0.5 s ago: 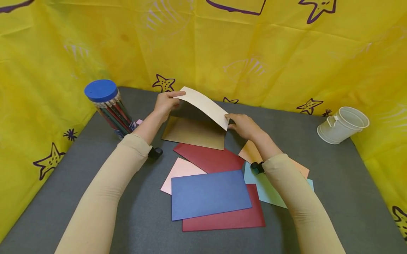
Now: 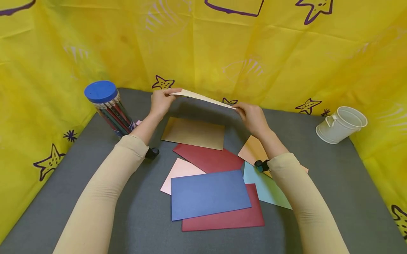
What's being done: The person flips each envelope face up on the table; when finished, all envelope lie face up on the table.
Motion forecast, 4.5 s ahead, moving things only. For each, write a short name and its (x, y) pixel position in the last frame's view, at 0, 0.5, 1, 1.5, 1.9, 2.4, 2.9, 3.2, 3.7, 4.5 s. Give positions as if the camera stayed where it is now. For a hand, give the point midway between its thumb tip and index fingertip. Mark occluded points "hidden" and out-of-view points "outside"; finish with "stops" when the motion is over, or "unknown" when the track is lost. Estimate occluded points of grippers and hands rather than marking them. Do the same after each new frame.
white envelope: (203, 98) (211, 97) (207, 102) (205, 109) (204, 110) (204, 109) (203, 109) (206, 106) stops
left hand: (177, 90) (179, 92) (176, 100) (174, 108) (172, 108) (173, 109) (172, 108) (168, 113) (163, 125) (162, 130)
right hand: (232, 109) (239, 101) (232, 109) (228, 117) (226, 118) (225, 119) (228, 121) (227, 126) (227, 137) (224, 142)

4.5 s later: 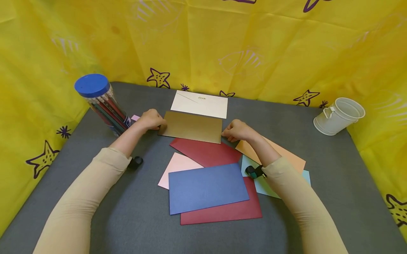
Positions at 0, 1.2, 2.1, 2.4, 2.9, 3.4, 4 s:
gold envelope: (191, 127) (206, 115) (208, 106) (206, 110) (201, 112) stops
left hand: (158, 125) (171, 110) (171, 102) (171, 102) (169, 104) (167, 108) (167, 110)
right hand: (221, 137) (236, 120) (241, 113) (237, 111) (230, 113) (226, 114) (224, 116)

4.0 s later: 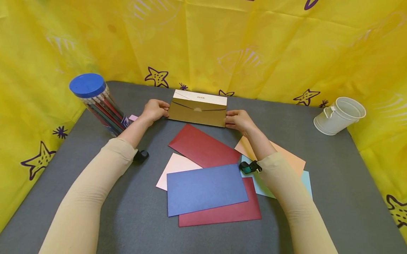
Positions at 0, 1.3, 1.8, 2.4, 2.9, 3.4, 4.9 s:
dark red envelope: (203, 149) (203, 149) (203, 149) (203, 149) (204, 148) (204, 148) (206, 128)
left hand: (165, 110) (166, 109) (174, 119) (178, 133) (178, 135) (179, 134) (173, 116)
right hand: (223, 116) (225, 117) (223, 128) (222, 143) (220, 149) (220, 148) (238, 128)

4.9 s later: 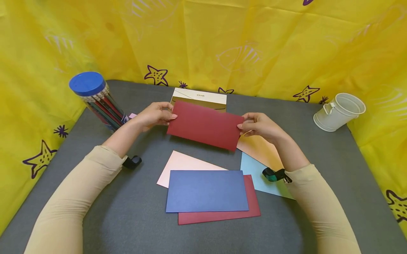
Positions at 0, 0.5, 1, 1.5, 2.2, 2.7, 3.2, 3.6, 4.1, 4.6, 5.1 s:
dark red envelope: (205, 126) (208, 120) (209, 113) (208, 119) (201, 119) (195, 123) stops
left hand: (173, 114) (175, 111) (172, 107) (172, 112) (168, 113) (162, 115) (161, 116) (161, 117) (166, 111) (202, 147) (207, 176)
right hand: (238, 126) (241, 127) (241, 122) (239, 120) (233, 122) (223, 125) (221, 128) (221, 127) (223, 128) (226, 150) (231, 174)

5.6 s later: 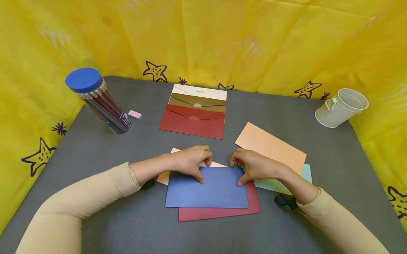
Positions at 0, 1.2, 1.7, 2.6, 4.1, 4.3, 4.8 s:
dark blue envelope: (207, 187) (213, 170) (226, 139) (222, 116) (193, 128) (191, 130) (191, 132)
left hand: (203, 177) (199, 153) (190, 125) (182, 110) (158, 119) (158, 121) (156, 124)
right hand: (233, 178) (244, 164) (258, 139) (256, 125) (225, 132) (223, 134) (220, 138)

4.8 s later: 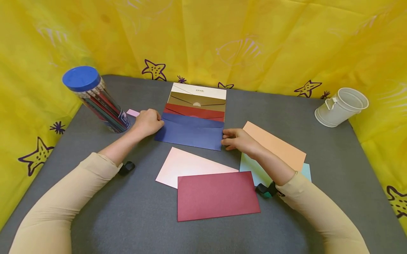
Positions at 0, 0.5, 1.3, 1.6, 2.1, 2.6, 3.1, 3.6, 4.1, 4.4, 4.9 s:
peach envelope: (273, 147) (273, 147) (273, 147) (273, 147) (273, 147) (273, 150) (270, 149) (273, 137) (275, 117) (269, 111) (263, 100)
left hand: (154, 123) (156, 122) (198, 116) (222, 128) (242, 128) (241, 131) (239, 130) (237, 124) (234, 108) (229, 104) (228, 99)
right hand: (219, 137) (220, 136) (247, 124) (268, 130) (302, 145) (305, 159) (302, 160) (306, 143) (308, 122) (305, 115) (295, 109)

